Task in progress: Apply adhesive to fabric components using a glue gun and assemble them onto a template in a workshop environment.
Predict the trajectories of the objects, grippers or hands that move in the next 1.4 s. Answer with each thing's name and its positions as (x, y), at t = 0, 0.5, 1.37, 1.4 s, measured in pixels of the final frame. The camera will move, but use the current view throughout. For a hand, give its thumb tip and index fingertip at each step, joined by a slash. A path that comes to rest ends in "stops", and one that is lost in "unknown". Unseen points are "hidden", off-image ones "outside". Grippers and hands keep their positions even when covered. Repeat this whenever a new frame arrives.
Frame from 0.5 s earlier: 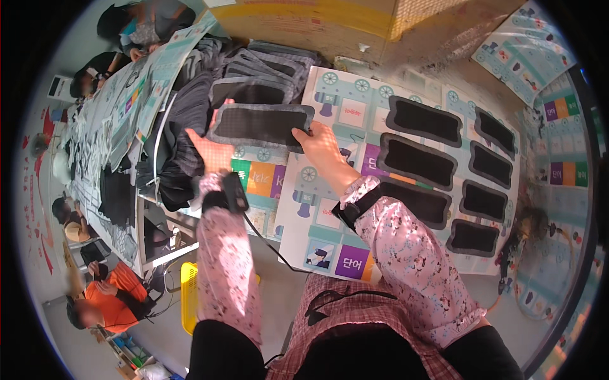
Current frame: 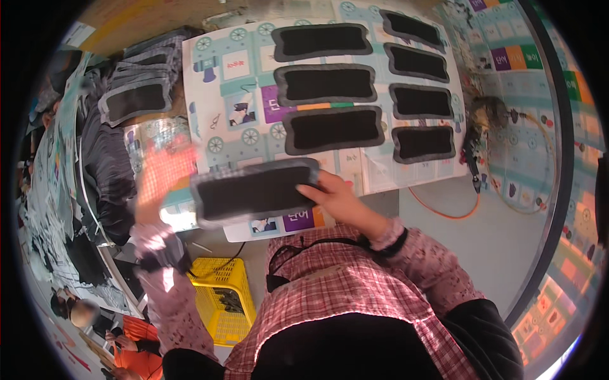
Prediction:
black fabric panel with gray border: (255, 192) (333, 176) (336, 172) (336, 172)
left hand: (161, 150)/(187, 142) (298, 179)/(280, 163) (351, 185)/(355, 157) (353, 190)/(362, 162)
right hand: (299, 186)/(296, 177) (366, 174)/(378, 175) (463, 170)/(479, 157) (462, 168)/(477, 152)

